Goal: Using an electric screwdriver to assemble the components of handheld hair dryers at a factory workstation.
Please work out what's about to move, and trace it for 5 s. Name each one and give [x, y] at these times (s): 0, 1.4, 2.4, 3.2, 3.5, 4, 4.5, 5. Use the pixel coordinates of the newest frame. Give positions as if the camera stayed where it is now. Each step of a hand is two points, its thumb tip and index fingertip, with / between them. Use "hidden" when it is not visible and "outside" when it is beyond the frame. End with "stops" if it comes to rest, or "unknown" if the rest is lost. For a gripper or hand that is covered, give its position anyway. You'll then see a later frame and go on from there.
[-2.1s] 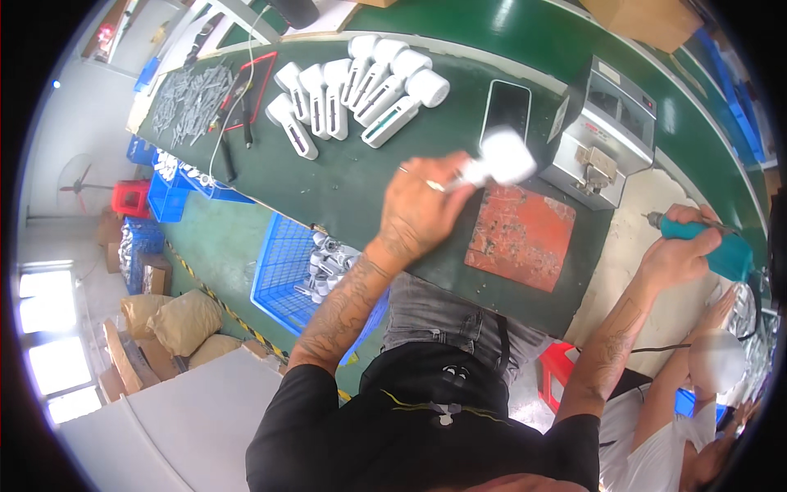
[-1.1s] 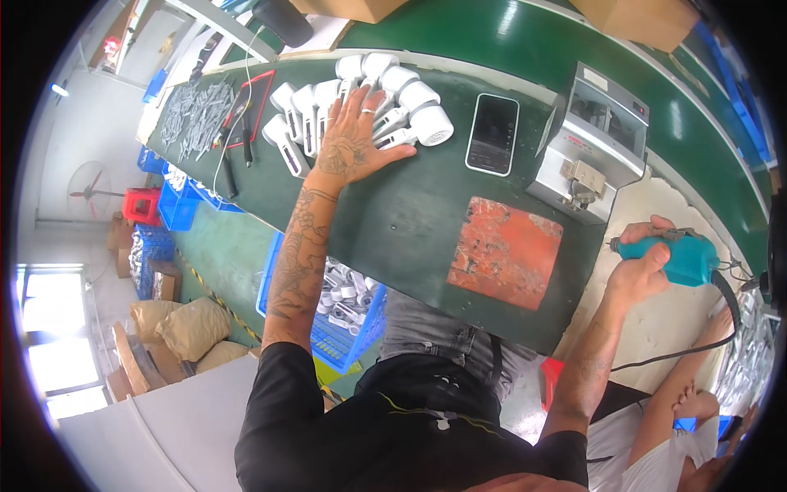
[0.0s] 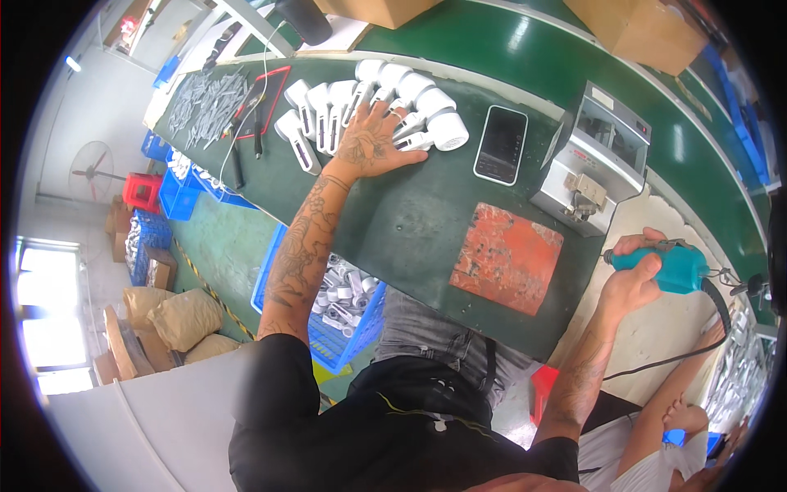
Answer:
white handheld hair dryer: [435, 135] [341, 287] hidden hidden hidden hidden hidden hidden
bunch of white hair dryers: [413, 105] [314, 276] hidden hidden hidden hidden hidden hidden
bunch of white hair dryers: [314, 114] [314, 114] [314, 114] [311, 107] [310, 108] [311, 107] [281, 145] [295, 282]
left hand: [421, 156]/[402, 112] [342, 301]/[320, 288] [326, 133]/[296, 126] [339, 132]/[309, 117] [338, 133]/[305, 123] [333, 130]/[306, 122] [307, 171]/[290, 164] [303, 292]/[301, 287]
right hand: [657, 259]/[651, 231] [668, 240]/[651, 213] [660, 257]/[649, 224] [653, 263]/[643, 228] [653, 264]/[642, 229] [652, 261]/[644, 227] [649, 262]/[642, 230] [644, 273]/[634, 232]

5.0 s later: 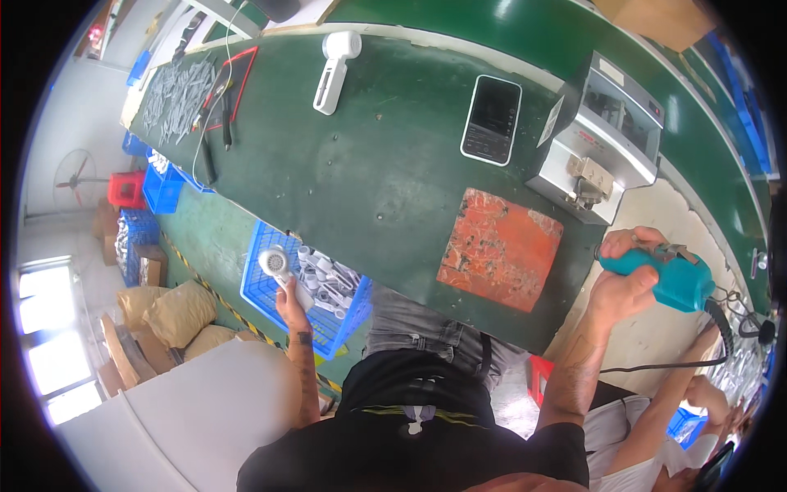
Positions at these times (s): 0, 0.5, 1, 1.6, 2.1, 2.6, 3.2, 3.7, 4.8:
teal electric screwdriver: [664, 276] [667, 273] [667, 265] [645, 260] [638, 266] stops
white handheld hair dryer: [334, 69] [334, 69] [332, 72] [282, 276] hidden hidden hidden hidden hidden
left hand: [290, 280]/[288, 275] [240, 204]/[239, 201] [331, 98]/[316, 93] [281, 290]/[282, 291] [369, 342]/[371, 340] [371, 375]/[380, 373] [372, 375]/[370, 376] [373, 366]/[372, 359] [367, 296]/[364, 301]
right hand: [653, 282]/[641, 226] [653, 273]/[642, 224] [647, 247]/[650, 215] [625, 247]/[640, 208] [569, 385]/[603, 337] [553, 469]/[577, 426] [543, 466]/[564, 436] [541, 444]/[557, 421] [459, 395]/[464, 382]

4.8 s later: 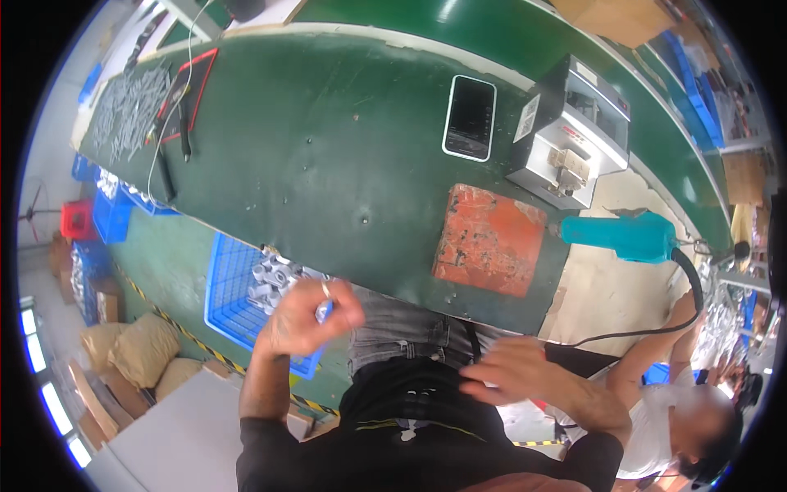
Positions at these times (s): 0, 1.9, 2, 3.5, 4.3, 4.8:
left hand: [357, 307]/[352, 313] [428, 64]/[426, 79] [430, 64]/[428, 79] [532, 197]/[509, 193] [530, 177]/[503, 177] [527, 172]/[503, 178]
right hand: [467, 391]/[471, 376] [353, 362]/[353, 356] [352, 362]/[352, 356] [474, 245]/[486, 221] [473, 217]/[485, 191] [473, 215]/[482, 190]

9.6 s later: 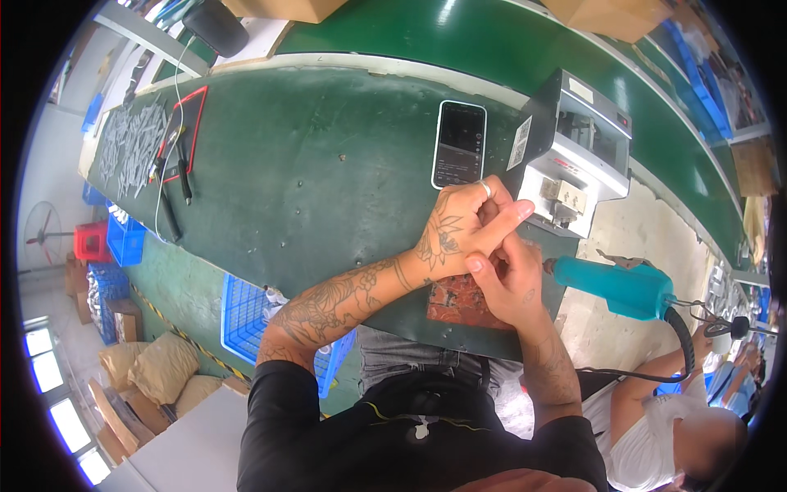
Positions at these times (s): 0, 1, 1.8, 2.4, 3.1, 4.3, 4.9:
teal electric screwdriver: [619, 285] [619, 285] [619, 285] [608, 273] [647, 353] [665, 348] [651, 216]
white handheld hair dryer: hidden [629, 237] [629, 237] [629, 237] [627, 245] [542, 284] [538, 276]
left hand: [523, 208]/[503, 217] [520, 201]/[497, 213] [524, 204]/[500, 218] [517, 209]/[493, 225] [630, 286]/[627, 253] [521, 285]/[528, 268] [527, 276]/[525, 263]
right hand: [465, 258]/[478, 237] [466, 256]/[480, 223] [469, 258]/[488, 243] [574, 286]/[622, 261] [628, 338]/[640, 316] [664, 361]/[636, 288] [630, 187]/[606, 177]

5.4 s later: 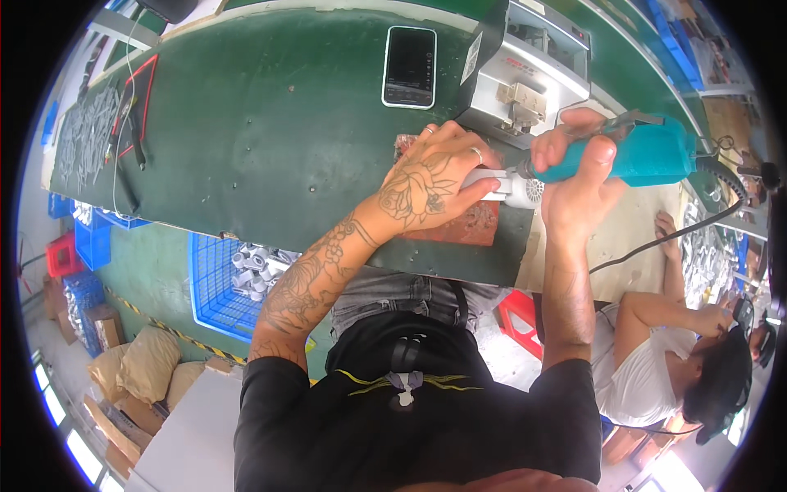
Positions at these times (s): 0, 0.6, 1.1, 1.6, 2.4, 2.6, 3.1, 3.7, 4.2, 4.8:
teal electric screwdriver: [621, 154] [604, 150] [636, 135] [609, 103] [607, 190] [609, 185] [655, 217] [610, 158] [585, 172] [578, 171]
white handheld hair dryer: [504, 186] [501, 186] [506, 187] [502, 185] [501, 185] [499, 181] [509, 197] [260, 86] [220, 82] [220, 82]
left hand: [489, 187]/[489, 171] [492, 187]/[486, 174] [491, 184]/[486, 173] [486, 181]/[483, 172] [481, 184]/[485, 174] [484, 178]/[489, 169] [481, 199]/[490, 181] [259, 115]/[248, 92] [361, 33]/[353, 20] [370, 43]/[366, 33]
right hand: [602, 134]/[567, 116] [583, 140]/[549, 135] [612, 103]/[581, 91] [591, 80]/[559, 84] [586, 181]/[553, 159] [583, 182]/[555, 165] [635, 193]/[608, 160] [580, 137]/[587, 125] [539, 151]/[565, 118] [531, 159]/[546, 121]

